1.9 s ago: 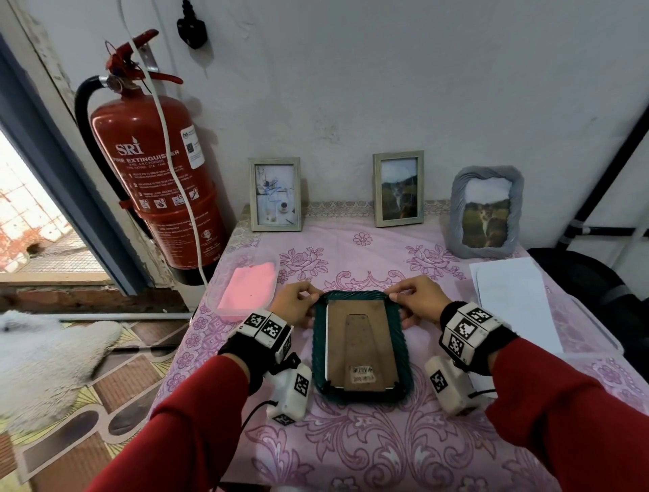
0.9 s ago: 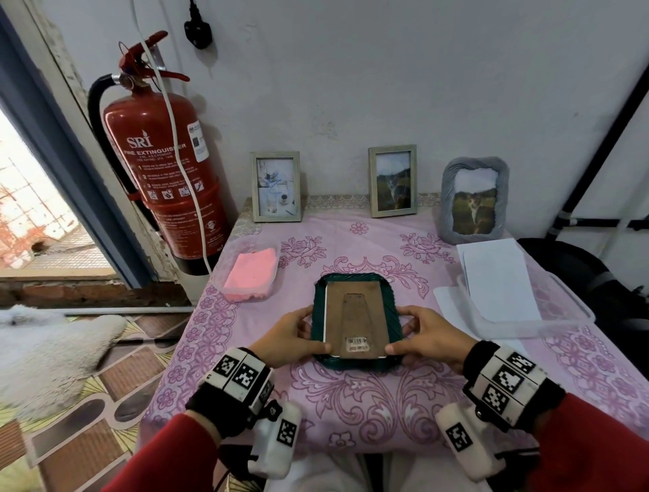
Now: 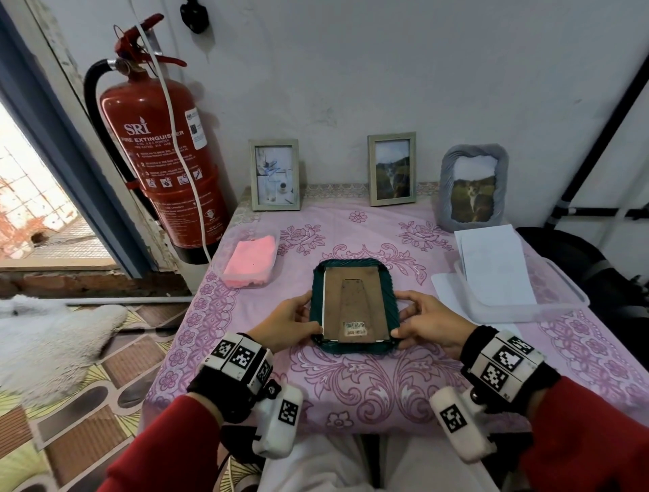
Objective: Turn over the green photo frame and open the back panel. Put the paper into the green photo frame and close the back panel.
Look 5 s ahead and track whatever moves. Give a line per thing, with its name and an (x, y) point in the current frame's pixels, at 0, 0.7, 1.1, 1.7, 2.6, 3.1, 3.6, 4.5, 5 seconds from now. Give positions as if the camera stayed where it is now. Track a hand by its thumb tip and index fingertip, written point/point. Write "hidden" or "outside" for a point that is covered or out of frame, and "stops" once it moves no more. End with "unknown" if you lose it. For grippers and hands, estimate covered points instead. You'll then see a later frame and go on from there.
brown back panel: (354, 303) (355, 304) (355, 299) (351, 300) (266, 312) (258, 335) (266, 331) (273, 313) (273, 313)
white rounded paper: hidden hidden hidden (369, 298) (369, 298) (369, 298) (369, 298) (356, 291) (347, 277)
left hand: (320, 327)/(325, 299) (354, 310)/(339, 307) (357, 306)/(342, 299) (339, 296)/(323, 282) (238, 310)/(241, 293) (227, 332)/(233, 315) (260, 309)/(255, 300) (330, 304)/(317, 307) (315, 282)/(312, 285)
right hand: (394, 336)/(391, 295) (387, 320)/(381, 289) (387, 320)/(380, 288) (381, 314)/(378, 288) stops

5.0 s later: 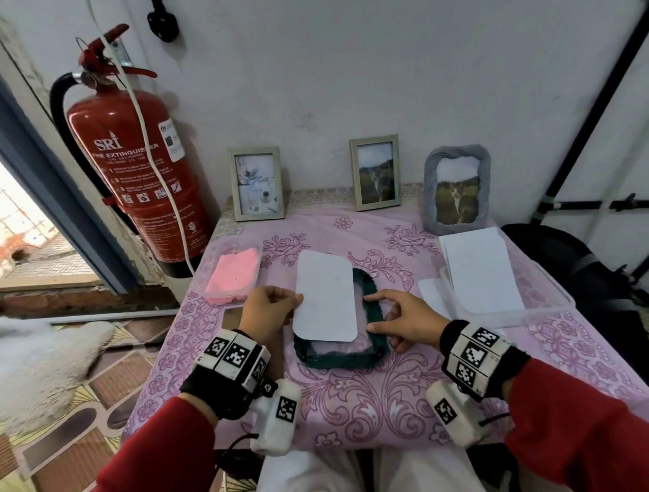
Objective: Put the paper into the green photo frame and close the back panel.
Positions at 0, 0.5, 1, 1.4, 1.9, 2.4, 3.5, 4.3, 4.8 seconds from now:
white rounded paper: (326, 296) (355, 273) (422, 294) (460, 310) (459, 316) (438, 290) stops
white rounded paper with picture on front: (482, 270) (482, 270) (482, 270) (482, 270) (482, 270) (485, 274) (497, 271) (412, 240) (342, 287)
large clear plastic tray: (506, 288) (506, 288) (514, 280) (519, 283) (521, 285) stops
left hand: (299, 296)/(296, 300) (323, 278)/(321, 281) (390, 297)/(388, 299) (431, 311)/(428, 312) (436, 320)/(425, 313) (454, 260)/(452, 255) (471, 252)/(457, 235) (392, 233)/(386, 214) (319, 282)/(312, 248)
right hand: (367, 327)/(363, 298) (419, 280)/(415, 267) (464, 295)/(466, 292) (471, 293)/(473, 289) (463, 301)/(468, 296) (511, 253)/(512, 251) (527, 235)/(531, 231) (448, 215)/(450, 189) (364, 278)/(357, 234)

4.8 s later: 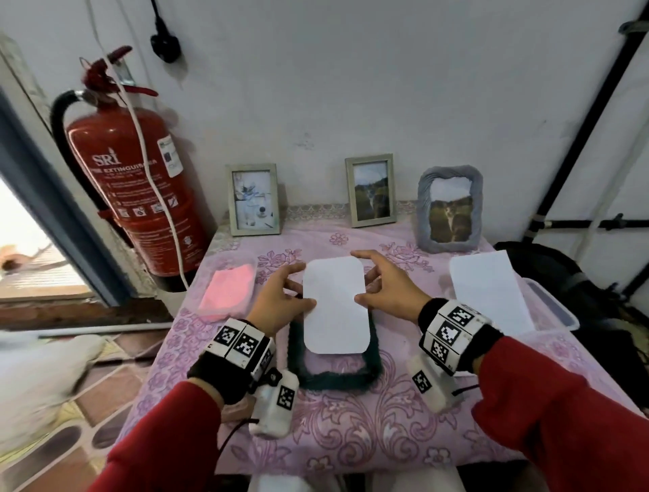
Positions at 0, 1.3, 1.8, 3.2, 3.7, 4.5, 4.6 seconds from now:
brown back panel: (246, 358) (246, 358) (246, 358) (242, 367) (244, 368) (267, 343) (282, 340)
white rounded paper with picture on front: (336, 304) (335, 336) (336, 337) stops
left hand: (312, 300)/(305, 266) (310, 331)/(302, 308) (303, 323)/(295, 304) (260, 351)/(224, 346) (261, 362)/(227, 349) (234, 322)/(245, 315) (250, 328)/(264, 317)
right hand: (357, 297)/(350, 253) (351, 326)/(356, 306) stops

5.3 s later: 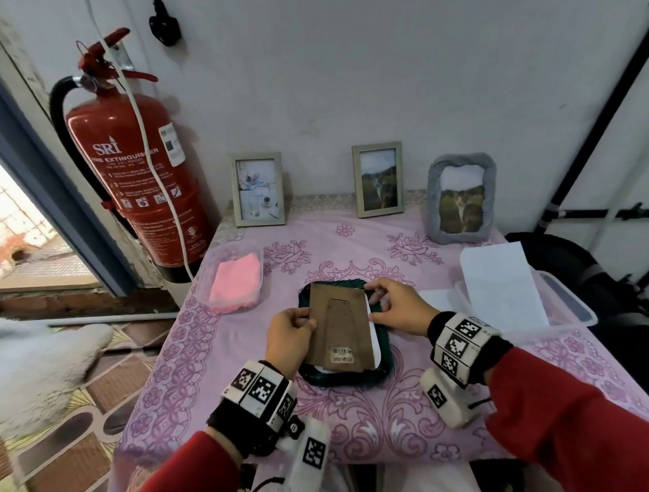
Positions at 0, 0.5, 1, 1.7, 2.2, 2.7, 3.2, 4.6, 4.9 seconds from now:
left hand: (309, 320)/(309, 312) (313, 322)/(310, 316) (312, 330)/(309, 318) (309, 312)/(308, 293) (314, 318)/(308, 290) (306, 338)/(308, 323) (308, 312)/(304, 299) (317, 310)/(307, 290) (317, 310)/(306, 289)
right hand: (368, 314)/(364, 287) (367, 313)/(366, 287) (380, 325)/(366, 304) (360, 321)/(364, 292) (366, 324)/(363, 290) (385, 341)/(367, 318) (375, 309)/(376, 300) (363, 305)/(370, 292) (362, 303)/(368, 288)

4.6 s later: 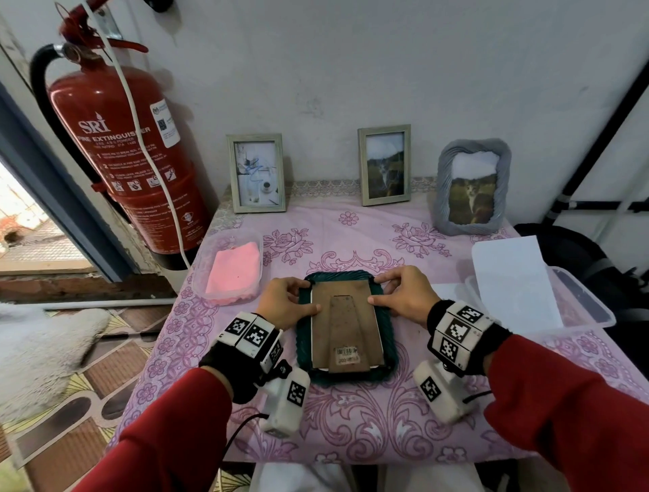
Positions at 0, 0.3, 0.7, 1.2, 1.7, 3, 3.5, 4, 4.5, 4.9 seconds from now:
green photo frame: (346, 327) (345, 327) (346, 326) (346, 325) (344, 326) (344, 329) (347, 329) (347, 327) (362, 283) (372, 245)
brown back panel: (345, 325) (345, 325) (346, 325) (345, 323) (344, 325) (344, 329) (346, 327) (345, 326) (367, 286) (376, 262)
left hand: (320, 303)/(309, 281) (319, 303)/(308, 281) (319, 306)/(315, 276) (319, 303)/(309, 275) (339, 360)/(312, 357) (334, 367)/(309, 372) (322, 348)/(306, 348) (299, 337)/(299, 330) (335, 302)/(331, 280) (371, 293)/(370, 265)
right hand: (368, 299)/(375, 285) (367, 296)/(373, 281) (368, 296)/(369, 279) (368, 296)/(371, 281) (381, 365)/(377, 350) (386, 367)/(381, 353) (403, 345)/(379, 337) (347, 340)/(338, 328) (353, 269)/(346, 250) (373, 226)/(376, 222)

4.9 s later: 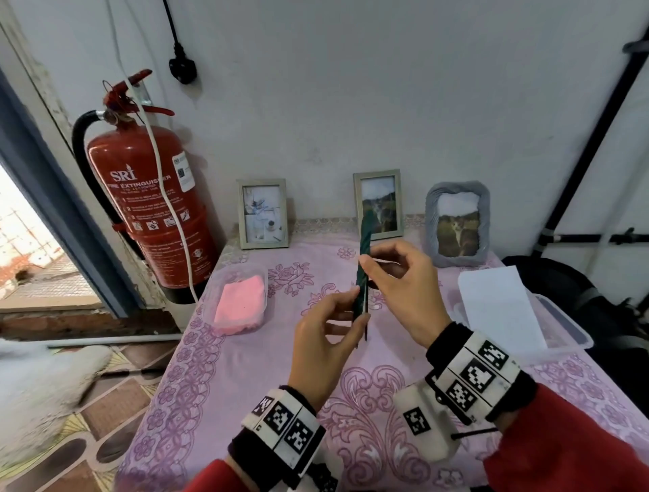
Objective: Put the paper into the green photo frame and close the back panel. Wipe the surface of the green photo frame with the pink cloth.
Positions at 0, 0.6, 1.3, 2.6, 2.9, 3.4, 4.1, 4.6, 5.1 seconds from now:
green photo frame: (364, 274) (357, 293) (342, 339) stops
white rounded paper with picture on front: hidden (356, 293) (340, 334) (335, 323) stops
pink cloth: (239, 302) (239, 302) (239, 302) (249, 295) (240, 274) (337, 310) (339, 329) (330, 330) (347, 342)
left hand: (365, 317)/(362, 291) (313, 287)/(303, 262) (309, 324)/(304, 305) (246, 303)/(249, 292) (240, 272)/(239, 259) (343, 310)/(345, 294) (335, 330)/(331, 300) (325, 377)/(317, 303) (326, 377)/(316, 302)
right hand: (365, 257)/(367, 254) (399, 262)/(394, 260) (365, 336)/(366, 313) (363, 341)/(370, 303) (363, 342)/(370, 304) (362, 341)/(370, 303) (373, 330)/(370, 304) (325, 342)/(325, 320) (347, 349)/(345, 351)

